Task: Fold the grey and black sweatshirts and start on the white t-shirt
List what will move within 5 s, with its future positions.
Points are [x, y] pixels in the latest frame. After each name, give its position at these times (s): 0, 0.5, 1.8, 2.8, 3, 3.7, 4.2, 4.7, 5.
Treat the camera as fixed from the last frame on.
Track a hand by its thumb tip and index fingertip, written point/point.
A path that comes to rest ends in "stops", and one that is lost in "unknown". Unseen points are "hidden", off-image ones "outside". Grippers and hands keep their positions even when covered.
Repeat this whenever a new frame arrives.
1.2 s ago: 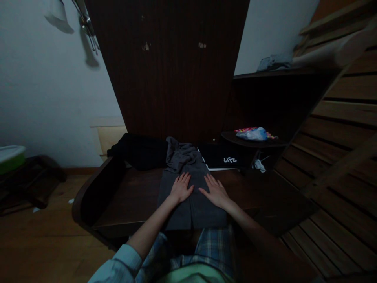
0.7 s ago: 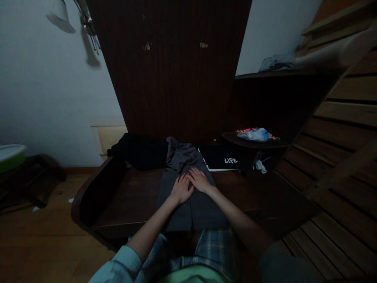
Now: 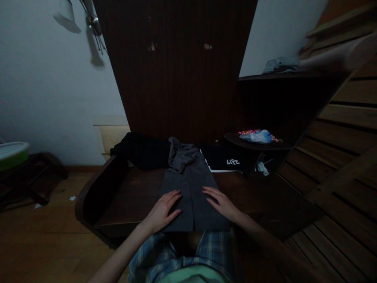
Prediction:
grey sweatshirt with black lettering: [193, 189] [193, 189] [193, 211] [191, 187] stops
left hand: [180, 211]/[183, 196] [160, 228]/[168, 215] [161, 257]/[166, 249] [166, 174]/[167, 175] [165, 174]/[166, 175] [164, 174]/[164, 175] [160, 205]/[158, 195] [161, 214]/[159, 205] [162, 215]/[161, 210]
right hand: [207, 199]/[201, 192] [220, 226]/[213, 214] [254, 248]/[245, 244] [213, 172]/[214, 170] [213, 174]/[215, 172] [212, 173]/[215, 174] [226, 204]/[225, 198] [227, 212]/[226, 207] [228, 216]/[229, 212]

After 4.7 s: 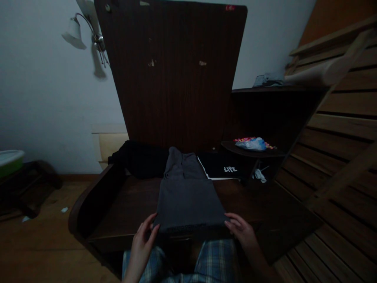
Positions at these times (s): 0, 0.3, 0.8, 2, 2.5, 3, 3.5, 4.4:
grey sweatshirt with black lettering: [188, 198] [188, 199] [188, 197] [188, 197] [188, 197] [190, 211] [192, 226] [190, 192]
left hand: [158, 225]/[156, 215] [159, 225]/[158, 220] [186, 194]/[186, 184] [177, 185]/[171, 176] [164, 240]/[169, 218] [157, 258]/[171, 246] [153, 277]/[164, 267] [170, 177]/[165, 173]
right hand: [225, 221]/[224, 216] [227, 226]/[228, 221] [196, 197]/[196, 190] [193, 187]/[197, 179] [220, 231]/[212, 213] [232, 243]/[222, 222] [247, 241]/[235, 236] [208, 178]/[208, 173]

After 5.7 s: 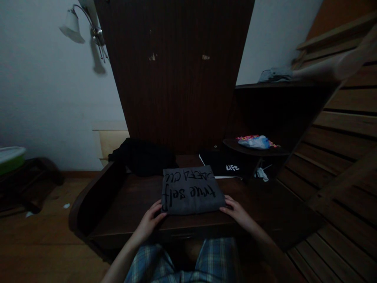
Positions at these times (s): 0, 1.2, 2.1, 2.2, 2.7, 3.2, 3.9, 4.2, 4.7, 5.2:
left hand: [166, 213]/[169, 209] [162, 212]/[162, 214] [160, 214]/[159, 217] [161, 214]/[159, 218] [159, 212]/[154, 219] [163, 205]/[162, 209] [164, 204]/[159, 213] [161, 202]/[156, 212] [162, 219]/[159, 215] [163, 221]/[162, 227]
right hand: [219, 208]/[214, 206] [223, 208]/[228, 209] [229, 207]/[228, 209] [228, 207]/[227, 211] [231, 206]/[234, 212] [225, 201]/[225, 206] [223, 203]/[225, 203] [226, 200]/[230, 199] [230, 216]/[227, 205] [227, 217]/[223, 207]

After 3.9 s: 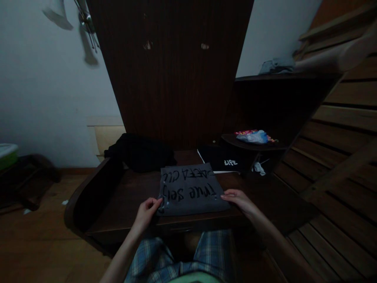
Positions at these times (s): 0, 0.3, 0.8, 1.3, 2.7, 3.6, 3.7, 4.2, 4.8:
left hand: [163, 199]/[158, 208] [160, 198]/[154, 207] [160, 214]/[158, 210] [161, 216]/[160, 221] [159, 214]/[158, 218] [164, 198]/[160, 206] [163, 196]/[157, 206] [171, 185]/[170, 186] [171, 173]/[165, 163]
right hand: [221, 197]/[224, 197] [224, 194]/[228, 193] [228, 209]/[225, 199] [225, 211]/[221, 200] [222, 209]/[225, 198] [220, 190]/[218, 183] [221, 190]/[220, 181] [212, 181]/[210, 172] [207, 172]/[206, 170]

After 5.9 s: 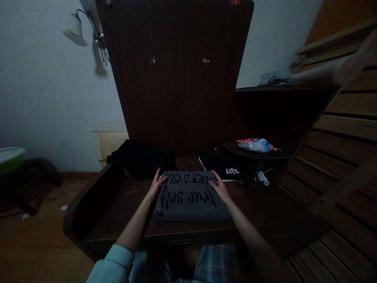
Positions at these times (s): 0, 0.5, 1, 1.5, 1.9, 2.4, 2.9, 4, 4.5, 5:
grey sweatshirt with black lettering: [190, 197] [191, 196] [190, 196] [190, 196] [190, 196] [191, 196] [191, 195] [189, 178] [186, 205] [185, 209]
left hand: [166, 176]/[160, 168] [167, 177]/[162, 170] [164, 175]/[165, 180] [168, 177]/[168, 182] [165, 175]/[165, 181] [164, 177]/[165, 178] [165, 188]/[159, 187] [162, 173]/[164, 171] [147, 217]/[158, 209] [156, 186]/[157, 182]
right hand: [209, 181]/[210, 172] [212, 178]/[211, 176] [212, 179]/[210, 179] [211, 179]/[210, 180] [213, 178]/[211, 176] [213, 178]/[217, 174] [218, 192]/[219, 187] [211, 174]/[211, 168] [225, 204]/[223, 203] [210, 212]/[216, 204]

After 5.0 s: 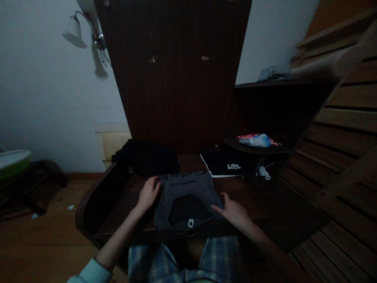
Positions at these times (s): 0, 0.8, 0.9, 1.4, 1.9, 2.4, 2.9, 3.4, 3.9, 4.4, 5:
grey sweatshirt with black lettering: [188, 203] [194, 197] [197, 200] [198, 198] [192, 200] [187, 195] stops
left hand: [160, 182]/[161, 179] [202, 256]/[203, 247] [195, 266]/[202, 250] [173, 202]/[170, 200] [171, 209]/[164, 200] [162, 203]/[156, 197] [161, 212]/[155, 212] [160, 210]/[156, 210] [162, 202]/[157, 195] [166, 205]/[167, 198] [159, 204]/[161, 205]
right hand: [212, 205]/[219, 198] [181, 162]/[178, 159] [180, 167]/[177, 160] [225, 197]/[226, 192] [214, 193]/[215, 187] [209, 184]/[209, 181] [213, 202]/[219, 204] [214, 201]/[216, 194] [210, 195]/[208, 181] [210, 199]/[207, 197] [218, 198]/[215, 195]

